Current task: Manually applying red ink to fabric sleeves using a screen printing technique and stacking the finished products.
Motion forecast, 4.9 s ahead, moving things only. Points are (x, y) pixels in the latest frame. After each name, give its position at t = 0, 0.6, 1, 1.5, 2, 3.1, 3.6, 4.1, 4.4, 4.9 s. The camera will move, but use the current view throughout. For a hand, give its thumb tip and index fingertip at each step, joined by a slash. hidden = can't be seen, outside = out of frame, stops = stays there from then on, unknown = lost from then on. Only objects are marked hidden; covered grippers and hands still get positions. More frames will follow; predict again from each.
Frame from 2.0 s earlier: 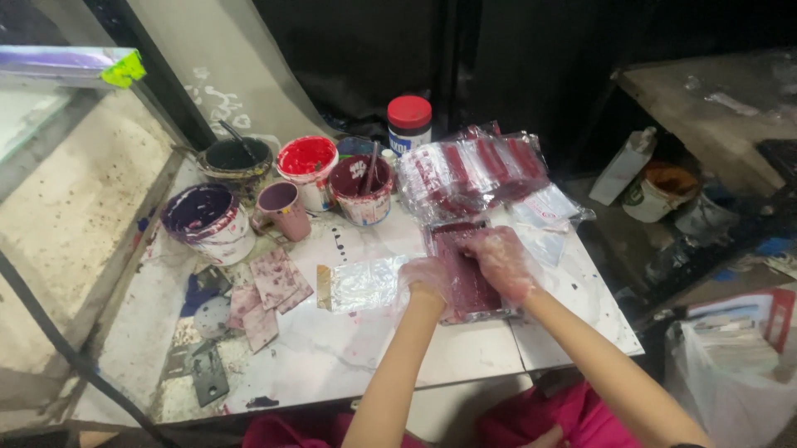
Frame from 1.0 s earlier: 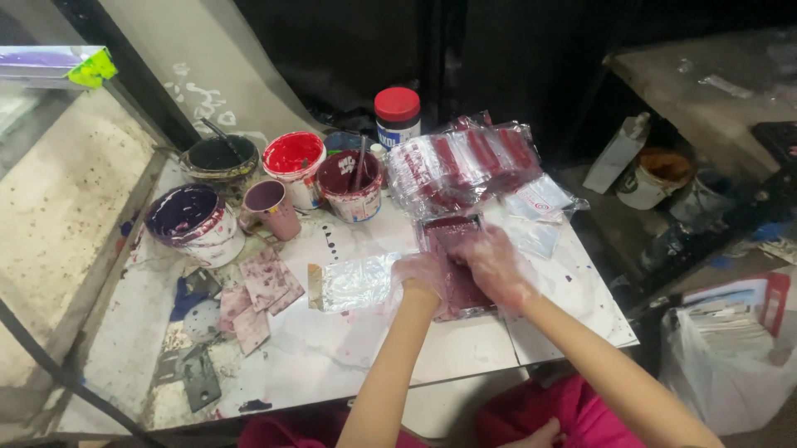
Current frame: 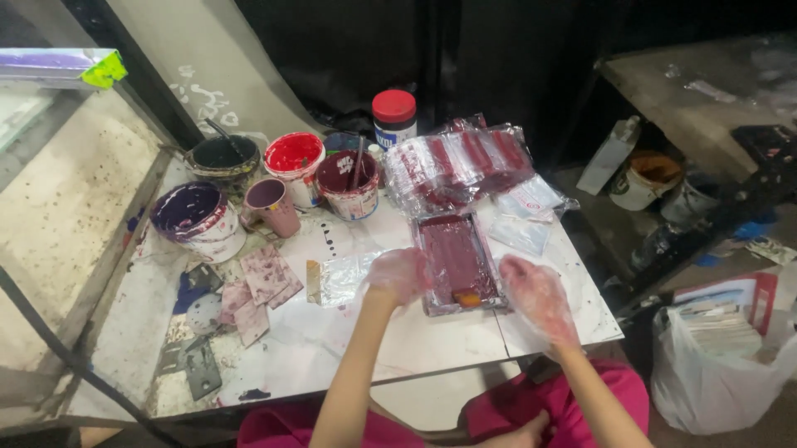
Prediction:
small ink-covered screen printing frame: (457, 263) (455, 261) (454, 261) (457, 259) (492, 235) (415, 269) (418, 265) (416, 267) (418, 265) (422, 263)
small orange squeegee: (467, 297) (467, 297) (467, 297) (467, 297) (512, 276) (430, 306) stops
left hand: (432, 287)/(415, 275) (393, 283)/(402, 268) (399, 286)/(402, 267) (398, 287)/(400, 267) (397, 284)/(401, 267) (391, 281)/(386, 279) (386, 275)/(386, 277) (393, 280)/(390, 284) (385, 279)/(382, 294) (333, 267)/(359, 244)
right hand: (497, 269)/(492, 260) (489, 264)/(492, 267) (489, 265)/(493, 269) (493, 266)/(496, 266) (527, 250)/(531, 255) (447, 273)/(456, 285) (453, 272)/(461, 283) (452, 271)/(458, 282) (451, 263)/(452, 274) (412, 302)/(417, 268)

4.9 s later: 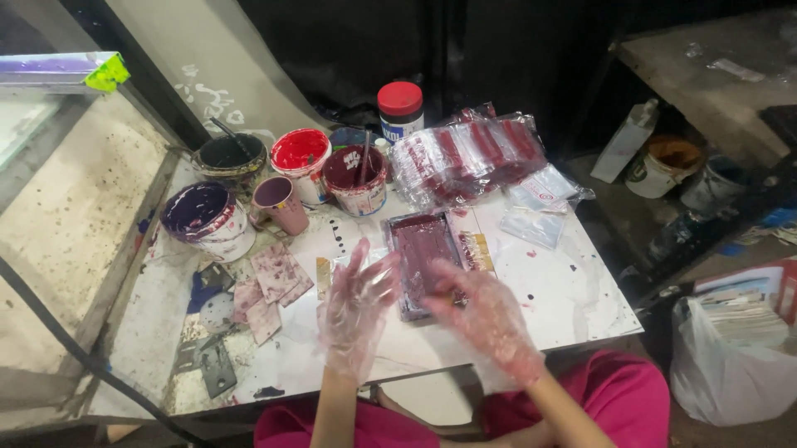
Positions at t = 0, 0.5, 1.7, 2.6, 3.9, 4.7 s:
small orange squeegee: (440, 300) (440, 300) hidden hidden (439, 305) (428, 227)
left hand: (341, 266)/(367, 242) (309, 278)/(333, 228) (511, 322)/(460, 349) (360, 249)/(402, 214) (436, 337)/(392, 306) (428, 322)/(401, 279)
right hand: (422, 300)/(427, 266) (396, 347)/(395, 334) (557, 226)/(500, 205) (449, 301)/(436, 311) (439, 313)/(446, 310) (433, 234)/(433, 232)

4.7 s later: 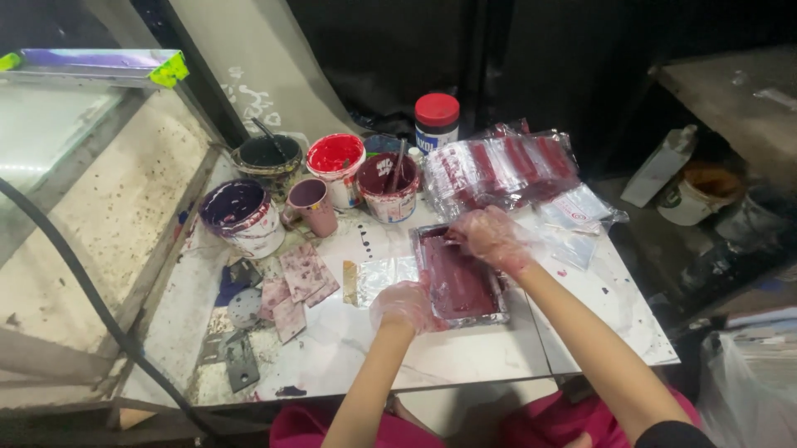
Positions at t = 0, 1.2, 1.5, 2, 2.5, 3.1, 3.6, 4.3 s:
small orange squeegee: (455, 235) (462, 302) (458, 238) (461, 297) (451, 236) (463, 301) (456, 255) (459, 241)
left hand: (452, 330)/(425, 285) (448, 328)/(429, 282) (448, 327)/(431, 283) (446, 326)/(428, 284) (444, 327)/(428, 286) (431, 329)/(430, 282) stops
right hand: (459, 243)/(458, 241) (463, 294)/(459, 303) (455, 245)/(453, 246) (462, 292)/(459, 295) (454, 239)/(449, 238) (470, 297)/(465, 303) (465, 256)/(456, 260) (452, 250)/(450, 251)

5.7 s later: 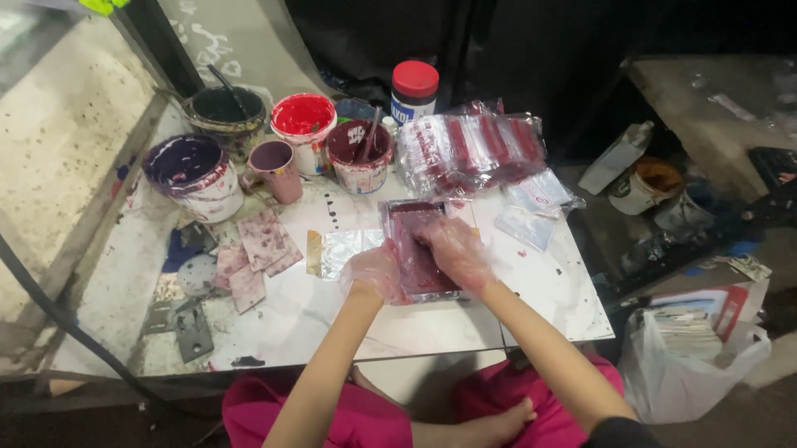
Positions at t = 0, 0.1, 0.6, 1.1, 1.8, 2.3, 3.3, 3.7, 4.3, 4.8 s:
small orange squeegee: (421, 236) (428, 263) (424, 224) (431, 290) (431, 253) (428, 224) (422, 218) (431, 291) (433, 227) (440, 268)
left hand: (412, 292)/(395, 247) (413, 290)/(397, 249) (408, 267)/(394, 252) (405, 258)/(395, 252) (403, 269)/(396, 259) (400, 267)/(396, 263) (407, 261)/(400, 259) (409, 268)/(403, 257) (398, 277)/(393, 265) (401, 267)/(396, 267)
right hand: (425, 237)/(417, 244) (436, 262)/(424, 264) (424, 229)/(419, 226) (440, 291)/(429, 297) (437, 251)/(430, 260) (434, 229)/(423, 231) (421, 216)/(416, 217) (441, 290)/(427, 292) (435, 226)/(429, 233) (445, 265)/(432, 270)

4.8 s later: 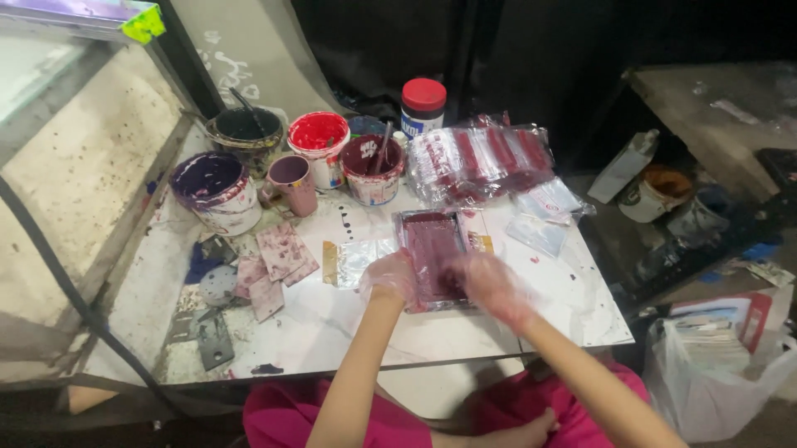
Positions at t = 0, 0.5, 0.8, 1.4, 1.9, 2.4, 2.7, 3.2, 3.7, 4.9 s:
small ink-covered screen printing frame: (435, 259) (431, 262) (435, 262) (440, 264) (435, 261) (444, 247) (485, 231) (417, 260) (398, 260) (397, 260)
small orange squeegee: (450, 275) (432, 252) (444, 298) (447, 300) (447, 300) (460, 284) (501, 272) (435, 302) (408, 299) (406, 304)
left hand: (411, 272)/(406, 273) (404, 285)/(403, 273) (407, 287)/(404, 274) (388, 268)/(383, 264) (377, 276)/(371, 292) (372, 284)/(370, 290) (374, 281)/(370, 292) (357, 260)/(352, 283) (370, 276)/(364, 280) (395, 315)/(371, 260)
right hand: (454, 271)/(442, 278) (438, 250)/(431, 259) (442, 296)/(435, 303) (474, 264)/(478, 266) (469, 285)/(476, 289) (478, 284)/(478, 289) (519, 269)/(517, 273) (465, 291)/(466, 298) (434, 287)/(438, 297) (400, 312)/(400, 309)

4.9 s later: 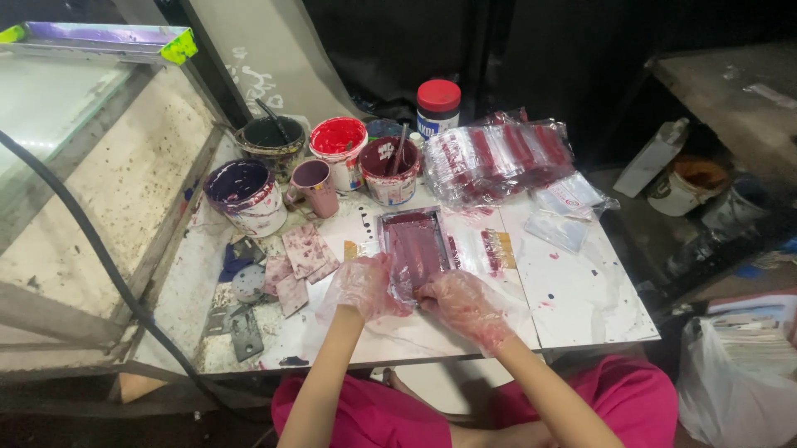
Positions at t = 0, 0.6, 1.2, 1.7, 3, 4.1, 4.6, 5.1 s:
small orange squeegee: (425, 297) (418, 270) (417, 282) (425, 256) (413, 234) (414, 250) (410, 236) (423, 293)
right hand: (419, 305)/(419, 303) (415, 274)/(408, 275) (430, 275)/(411, 285) (421, 257)/(413, 260) (409, 236)/(409, 236) (417, 247)/(415, 255) (409, 240)/(407, 245) (420, 293)/(420, 301)

